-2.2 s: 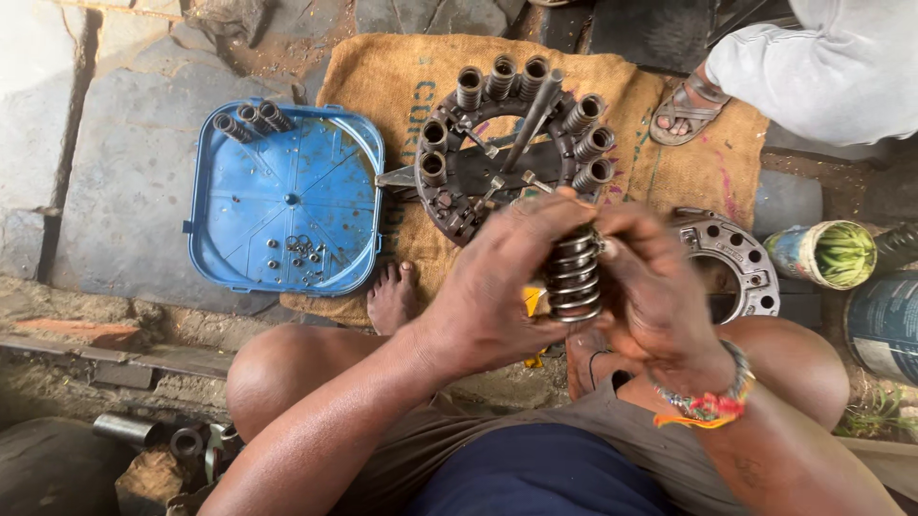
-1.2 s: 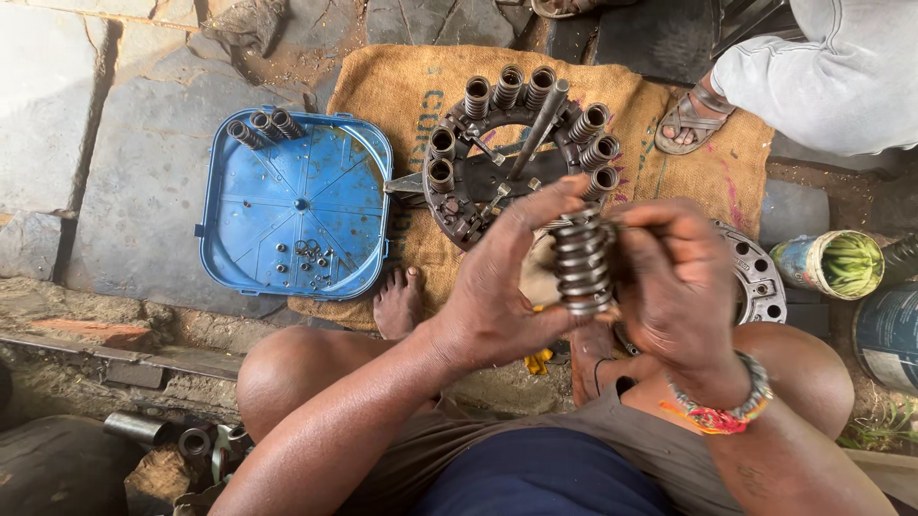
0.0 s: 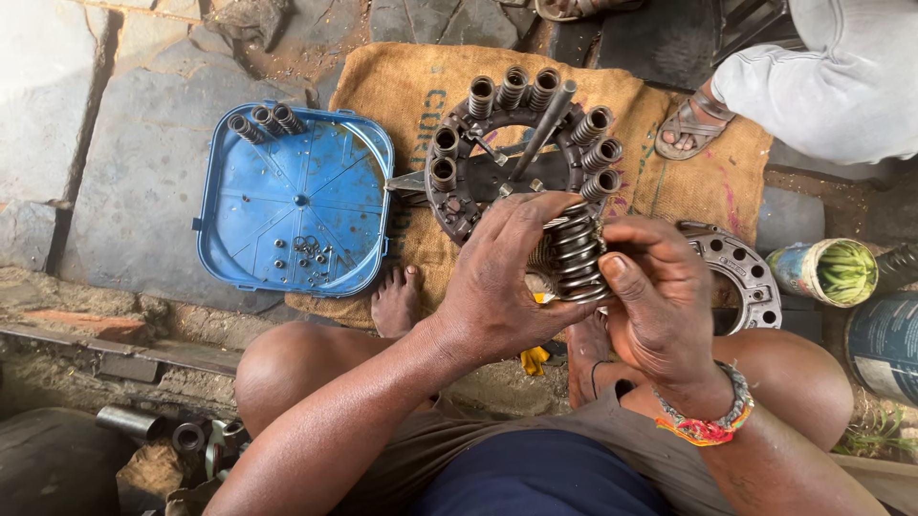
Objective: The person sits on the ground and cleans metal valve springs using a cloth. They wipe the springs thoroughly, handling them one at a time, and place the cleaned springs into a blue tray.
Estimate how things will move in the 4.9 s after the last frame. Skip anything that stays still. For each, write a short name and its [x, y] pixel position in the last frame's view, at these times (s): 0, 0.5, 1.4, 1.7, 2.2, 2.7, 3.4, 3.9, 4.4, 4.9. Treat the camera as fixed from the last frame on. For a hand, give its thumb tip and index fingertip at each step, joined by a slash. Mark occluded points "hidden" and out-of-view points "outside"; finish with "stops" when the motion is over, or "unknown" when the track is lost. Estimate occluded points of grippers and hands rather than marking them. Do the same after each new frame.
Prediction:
steel coil spring: [578, 254] [574, 257] [602, 275] [590, 259] [594, 270] [581, 261] [561, 260] [567, 260] [580, 257] [595, 274]
striped beige cloth: [544, 269] [540, 270] [520, 228] [554, 286] [518, 230] [545, 274] [589, 291] [535, 274] [546, 281] [549, 283]
left hand: [595, 299]/[571, 195] [596, 308]/[567, 192] [620, 343]/[602, 208] [600, 319]/[592, 188] [610, 333]/[583, 198] [594, 311]/[586, 199] [569, 298]/[568, 195] [582, 306]/[562, 195] [586, 308]/[566, 193] [607, 313]/[583, 207]
right hand: [614, 260]/[611, 238] [612, 258]/[608, 243] [611, 244]/[605, 235] [628, 244]/[627, 231] [612, 250]/[603, 236] [614, 256]/[618, 243] [599, 264]/[599, 257] [611, 271]/[605, 259] [624, 267]/[623, 259] [640, 264]/[642, 256]

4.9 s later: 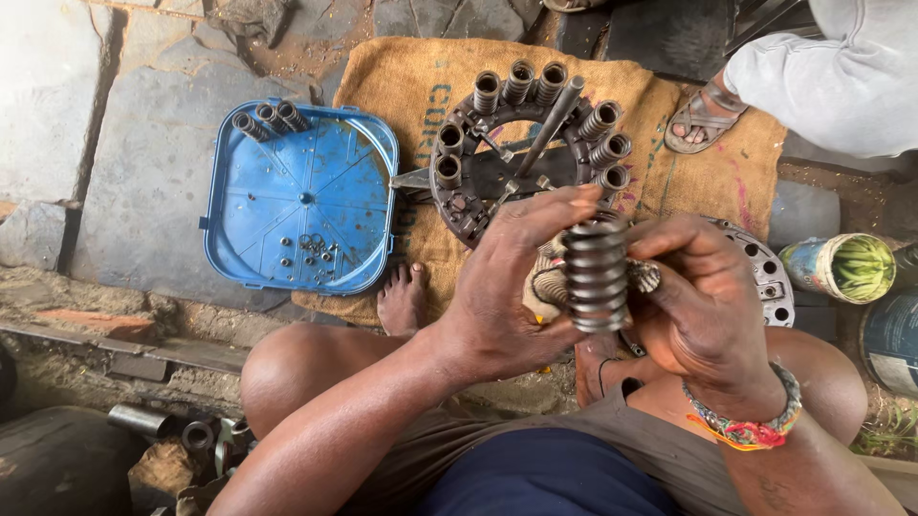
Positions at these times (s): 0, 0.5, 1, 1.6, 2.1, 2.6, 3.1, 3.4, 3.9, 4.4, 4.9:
steel coil spring: [597, 275] [594, 254] [601, 237] [607, 220] [581, 234] [583, 247] [590, 227] [589, 243] [567, 225] [489, 174] [461, 186]
striped beige cloth: [549, 284] [546, 273] [559, 280] [588, 279] [580, 304] [581, 312] [574, 296] [555, 255] [564, 271] [652, 399] [519, 362]
left hand: [609, 315]/[584, 208] [624, 324]/[582, 190] [593, 286]/[594, 202] [556, 247]/[566, 179] [573, 267]/[578, 200] [578, 276]/[585, 217] [567, 259]/[570, 183] [590, 341]/[578, 294] [573, 336]/[573, 319] [580, 469]/[589, 459] [603, 461]/[612, 445]
right hand: [643, 264]/[644, 256] [596, 278]/[605, 253] [581, 261]/[603, 204] [627, 251]/[637, 192] [618, 235]/[583, 218] [608, 242]/[574, 215] [621, 250]/[618, 203] [595, 259]/[622, 216] [592, 236]/[613, 196] [516, 185]/[527, 151] [486, 187]/[496, 162]

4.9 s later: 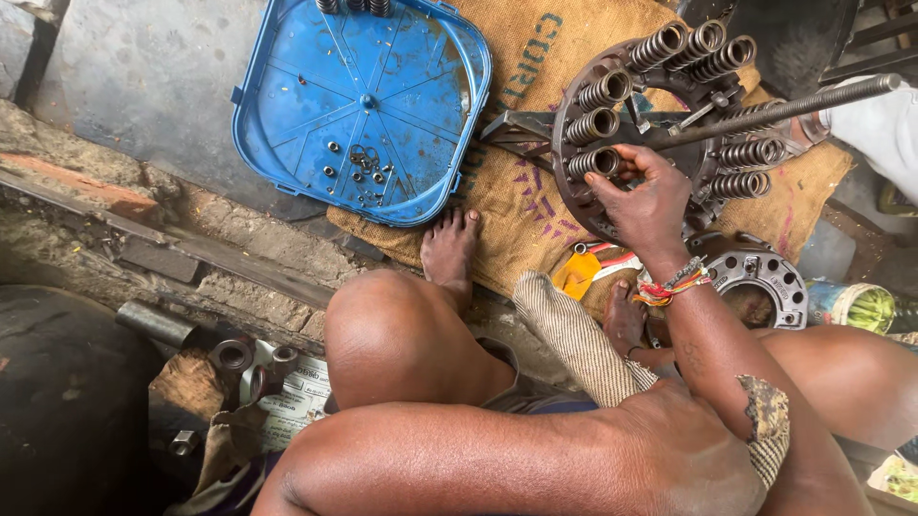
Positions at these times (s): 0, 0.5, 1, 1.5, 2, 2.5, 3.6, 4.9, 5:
steel coil spring: [592, 163] [572, 159] [572, 162] [672, 254] stops
steel coil spring: [379, 6] [379, 6] [379, 6] [379, 6] [379, 6] hidden [819, 396] [857, 371] [847, 367]
striped beige cloth: [610, 361] [579, 353] [571, 354] [642, 312] [639, 388] [631, 465] [725, 403] [784, 370] [778, 378]
left hand: [704, 478]/[706, 463] [729, 501]/[736, 482] [721, 475]/[733, 457] [730, 389]/[748, 360] [474, 96]/[462, 76] [474, 23]/[476, 21] [738, 388]/[773, 332] [793, 335]/[790, 294] [777, 325]/[785, 295]
right hand: [588, 169]/[606, 145] [567, 172]/[597, 140] [572, 180]/[607, 142] [641, 341]/[603, 320] [637, 403]/[614, 376] [638, 459]/[630, 433] [834, 359]/[782, 311] [875, 391]/[832, 350] [874, 387]/[826, 360]

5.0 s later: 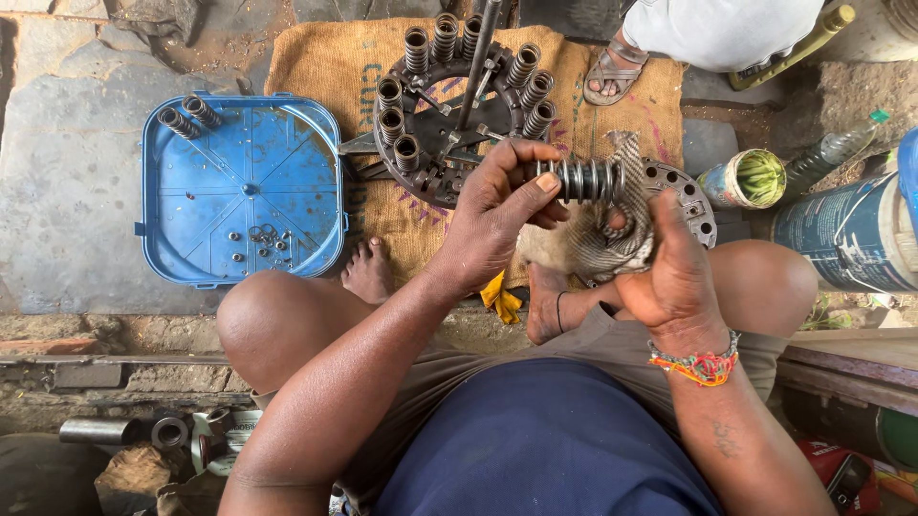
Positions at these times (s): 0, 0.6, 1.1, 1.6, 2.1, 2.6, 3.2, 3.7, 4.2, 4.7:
steel coil spring: [578, 181] [584, 177] [572, 173] [598, 199] [577, 212] [574, 226] [584, 214] [590, 210] [595, 213] [602, 210]
striped beige cloth: [602, 229] [587, 230] [579, 279] [616, 244] [552, 288] [594, 291] [584, 287] stops
left hand: [547, 181]/[555, 158] [552, 176]/[559, 157] [543, 169]/[551, 154] [570, 194]/[577, 173] [560, 190]/[572, 170] [581, 233]/[595, 192] [583, 226]/[587, 181] [594, 221]/[588, 174] [590, 224]/[583, 179] [588, 223]/[578, 192]
right hand: [662, 198]/[630, 198] [610, 230]/[618, 221] [628, 225]/[627, 223] [679, 218]/[678, 206] [576, 274]/[575, 244] [626, 255]/[593, 232] [606, 254]/[596, 228] [619, 248]/[610, 220] [615, 253]/[610, 221] [619, 253]/[618, 227]

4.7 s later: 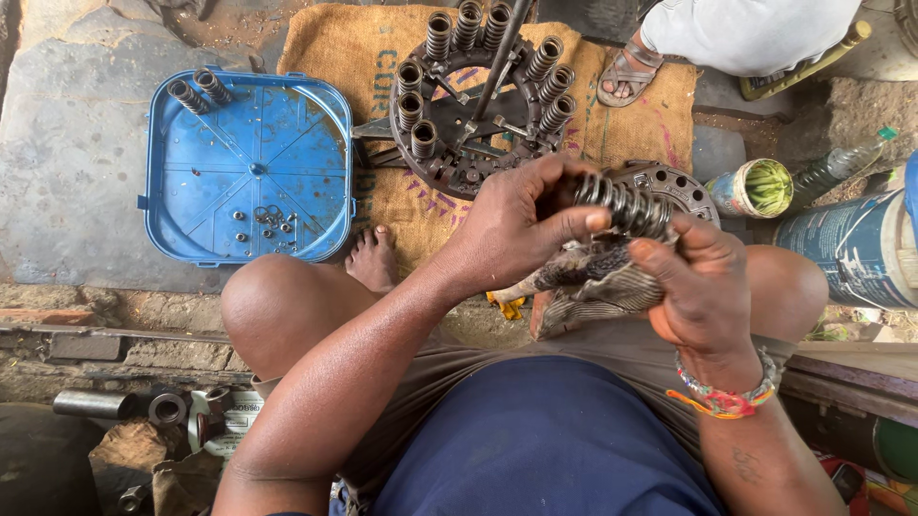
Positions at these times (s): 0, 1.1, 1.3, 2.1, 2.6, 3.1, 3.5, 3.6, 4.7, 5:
steel coil spring: [622, 205] [593, 216] [585, 224] [612, 211] [610, 215] [593, 223] [609, 215] [609, 221] [589, 229] [590, 237]
striped beige cloth: [600, 282] [572, 284] [576, 264] [593, 280] [587, 277] [574, 277] [579, 283] [583, 282] [610, 243] [601, 262]
left hand: [606, 218]/[596, 187] [587, 216]/[569, 191] [578, 204]/[553, 218] [610, 219]/[601, 179] [593, 211]/[579, 193] [574, 199]/[544, 217] [591, 221]/[577, 194] [585, 214]/[552, 219] [593, 251]/[583, 212] [598, 264]/[591, 211]
right hand: [633, 251]/[633, 226] [583, 278]/[589, 248] [574, 272]/[576, 248] [628, 254]/[621, 227] [612, 253]/[605, 226] [598, 265]/[597, 243] [618, 257]/[612, 225] [614, 259]/[608, 226] [576, 245]/[594, 212] [576, 262]/[597, 236]

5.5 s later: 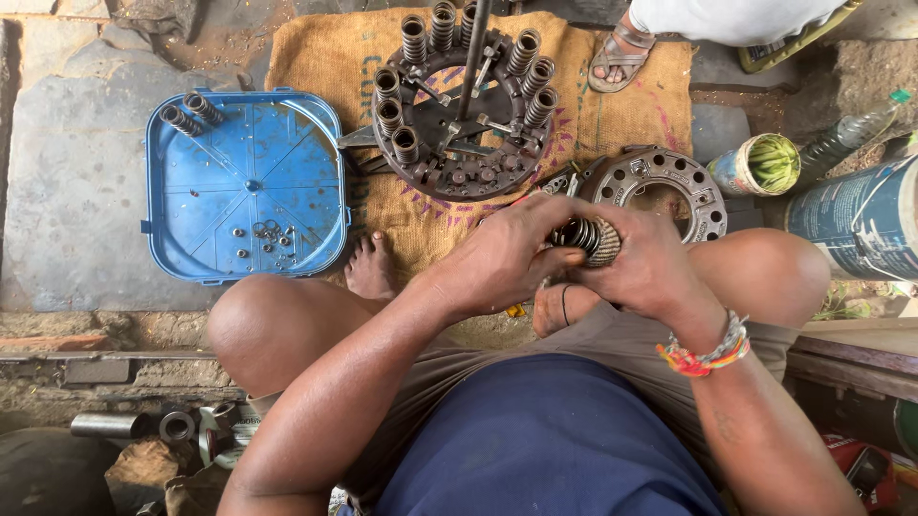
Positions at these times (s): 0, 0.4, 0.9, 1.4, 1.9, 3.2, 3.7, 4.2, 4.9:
steel coil spring: [581, 236] [576, 247] [578, 237] [561, 232] [579, 183] hidden hidden [578, 196] [575, 203]
striped beige cloth: [604, 247] [587, 267] [600, 246] [593, 263] [661, 226] [580, 227] [572, 246] [602, 206] [601, 207]
left hand: [585, 255]/[598, 211] [576, 271]/[592, 229] [585, 262]/[589, 218] [568, 253]/[591, 204] [553, 199]/[565, 152] [544, 192]/[547, 187] [555, 233]/[578, 174] [564, 225]/[587, 162] [584, 216]/[563, 185]
right hand: [565, 262]/[583, 232] [564, 282]/[565, 231] [568, 271]/[578, 234] [607, 232]/[602, 229] [679, 228]/[677, 216] [579, 213]/[587, 170] [548, 271]/[544, 224] [580, 217]/[591, 179] [589, 207]/[600, 181]

